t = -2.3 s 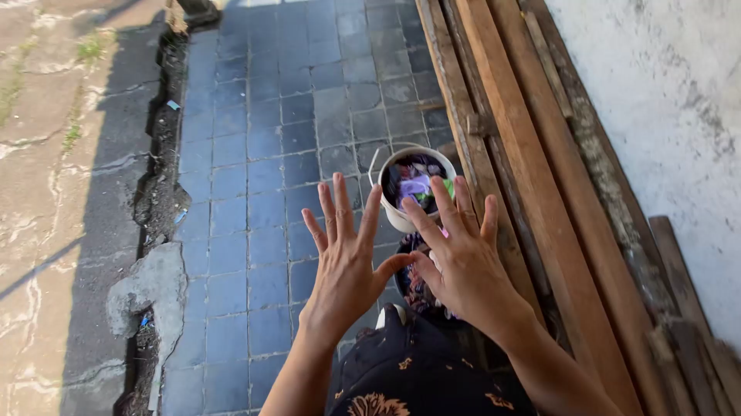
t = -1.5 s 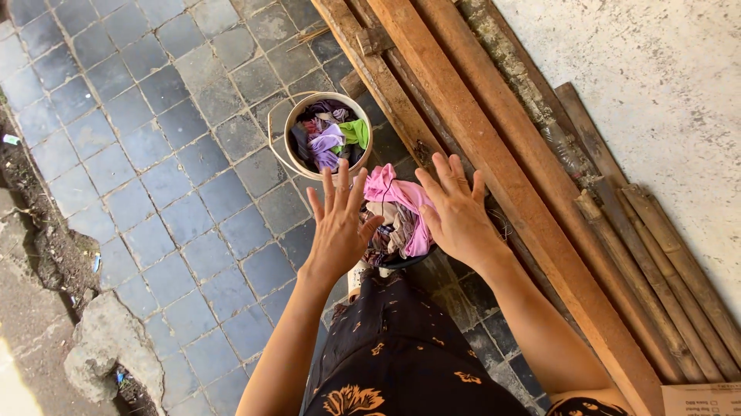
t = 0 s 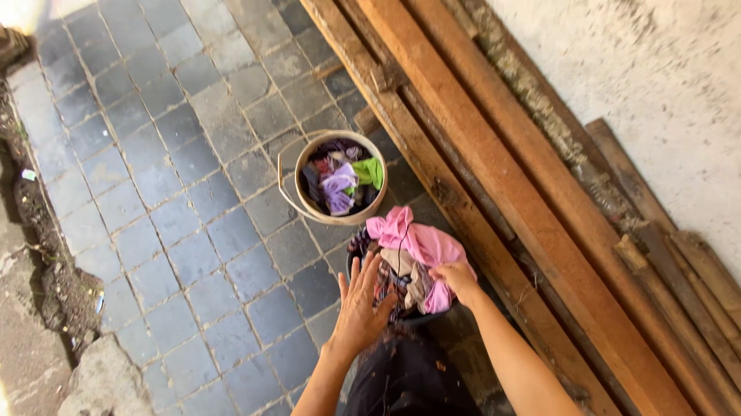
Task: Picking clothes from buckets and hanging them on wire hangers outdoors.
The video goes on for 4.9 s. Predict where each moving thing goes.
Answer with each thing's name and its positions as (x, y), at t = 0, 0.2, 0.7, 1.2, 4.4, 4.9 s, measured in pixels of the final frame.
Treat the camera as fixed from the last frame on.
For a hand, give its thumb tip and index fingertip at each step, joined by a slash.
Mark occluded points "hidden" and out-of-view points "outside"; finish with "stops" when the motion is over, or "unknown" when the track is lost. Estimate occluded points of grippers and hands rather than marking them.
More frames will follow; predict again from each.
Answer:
pink long-sleeved shirt: (421, 246) (423, 254) (422, 257) (433, 311) hidden hidden
left hand: (394, 296)/(376, 257) (395, 300)/(378, 255) (398, 309)/(380, 266) (446, 357)/(388, 253) unknown
right hand: (435, 267)/(430, 270) (421, 269)/(424, 277) (451, 257)/(449, 265) (584, 246)/(557, 291) outside unknown

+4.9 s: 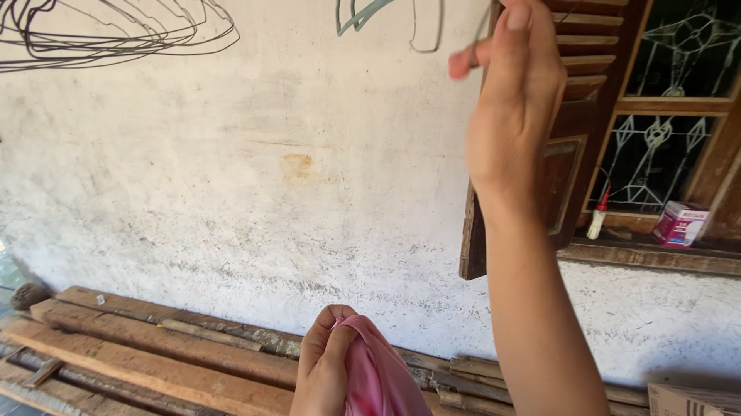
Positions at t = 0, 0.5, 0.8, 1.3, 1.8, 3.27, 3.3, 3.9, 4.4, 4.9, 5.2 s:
pink long-sleeved shirt: (373, 372) (357, 376) outside outside outside outside outside outside outside outside outside
thin wire hanger: (454, 25) (482, 43) (495, 251) (292, 370) (162, 397) (175, 359) (170, 360) outside outside outside outside
left hand: (349, 317)/(359, 320) (335, 316)/(342, 320) (262, 331)/(268, 333) outside/(180, 406) outside outside outside outside outside outside outside
right hand: (518, 20)/outside (572, 30)/(550, 70) (477, 236)/(480, 216) (277, 395)/(260, 396) outside (199, 411)/(151, 413) outside outside outside outside outside

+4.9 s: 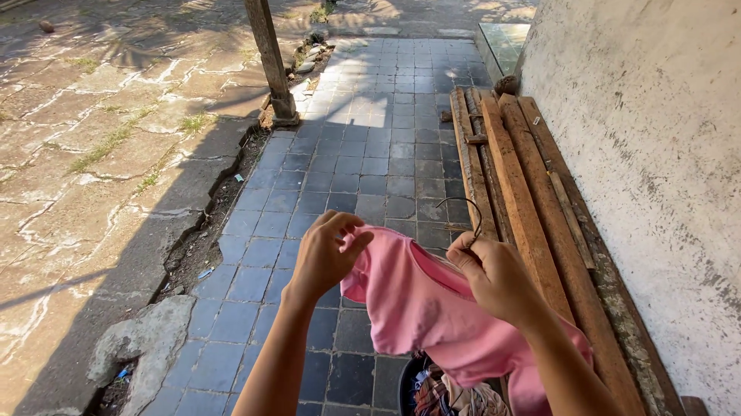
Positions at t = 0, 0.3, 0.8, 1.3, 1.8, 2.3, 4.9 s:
pink long-sleeved shirt: (440, 318) (459, 309) (414, 306) (376, 303) (406, 304) (401, 316) (495, 61)
thin wire hanger: (457, 268) (478, 256) (420, 221) (400, 218) (399, 219) (383, 235) (513, 37)
left hand: (376, 246)/(368, 235) (389, 247)/(378, 218) (347, 233)/(335, 237) (316, 241)/(305, 234) (307, 247)/(295, 245) (290, 253)/(281, 247) (478, 87)/(494, 75)
right hand: (451, 255)/(452, 262) (466, 239)/(467, 243) (459, 225)/(462, 223) (439, 229)/(437, 219) (459, 229)/(458, 222) (491, 273)/(476, 266) (500, 122)/(499, 113)

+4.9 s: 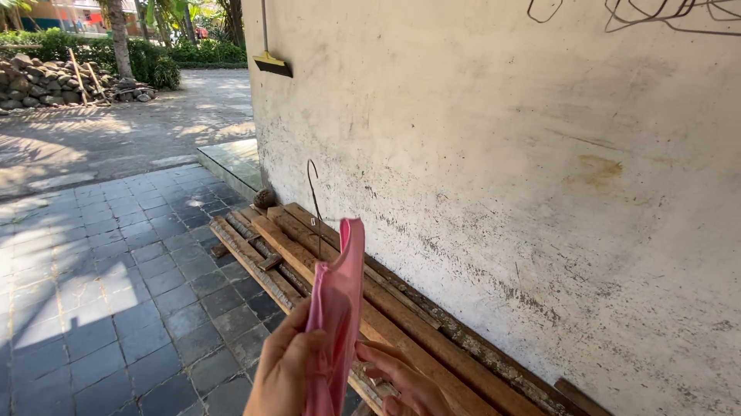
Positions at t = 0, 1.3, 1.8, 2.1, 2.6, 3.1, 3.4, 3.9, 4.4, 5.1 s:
pink long-sleeved shirt: (338, 312) (411, 117) (410, 116) (413, 127) (423, 158) (423, 158) (423, 158) (423, 158) hidden hidden
thin wire hanger: (324, 248) outside hidden hidden hidden hidden hidden hidden hidden hidden
left hand: (321, 335)/(323, 295) (420, 3)/(422, 19) outside unknown

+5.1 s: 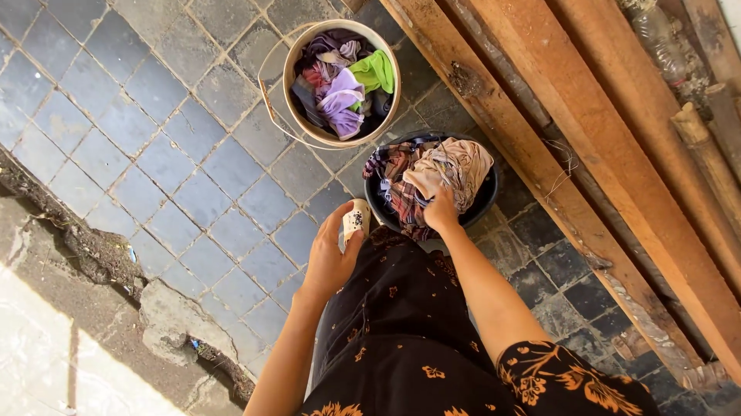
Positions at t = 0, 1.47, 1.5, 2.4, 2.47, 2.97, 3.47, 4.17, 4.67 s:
beige garment: (454, 169) (412, 207) (414, 210) (372, 221) (372, 221) (401, 227) (398, 212) outside outside
brown plaid shirt: (399, 191) (399, 191) (399, 191) (419, 171) (423, 178) (568, 289) outside outside outside
left hand: (359, 231)/(349, 204) (407, 255)/(412, 238) (410, 258)/(415, 241) (369, 243)/(379, 236) (372, 243)/(383, 236) (423, 235)/(435, 220) (422, 245)/(409, 197) (195, 413)/(119, 350) outside
right hand: (434, 207)/(428, 180) (418, 193)/(432, 185) (415, 192)/(432, 183) (441, 180)/(434, 181) (461, 181)/(457, 183) outside unknown

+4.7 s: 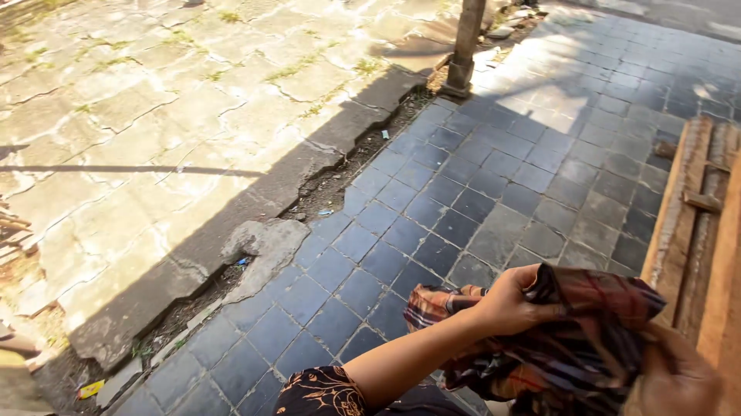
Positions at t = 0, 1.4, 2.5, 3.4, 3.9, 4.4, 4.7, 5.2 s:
brown plaid shirt: (556, 335) (648, 329) (704, 313) (654, 323) (639, 340) outside outside outside
left hand: (567, 305)/(570, 288) (566, 215)/(563, 217) (629, 177)/(614, 161) (575, 273)/(580, 261) (734, 308)/outside outside outside outside
right hand: (648, 346)/(643, 329) outside outside outside outside outside outside outside

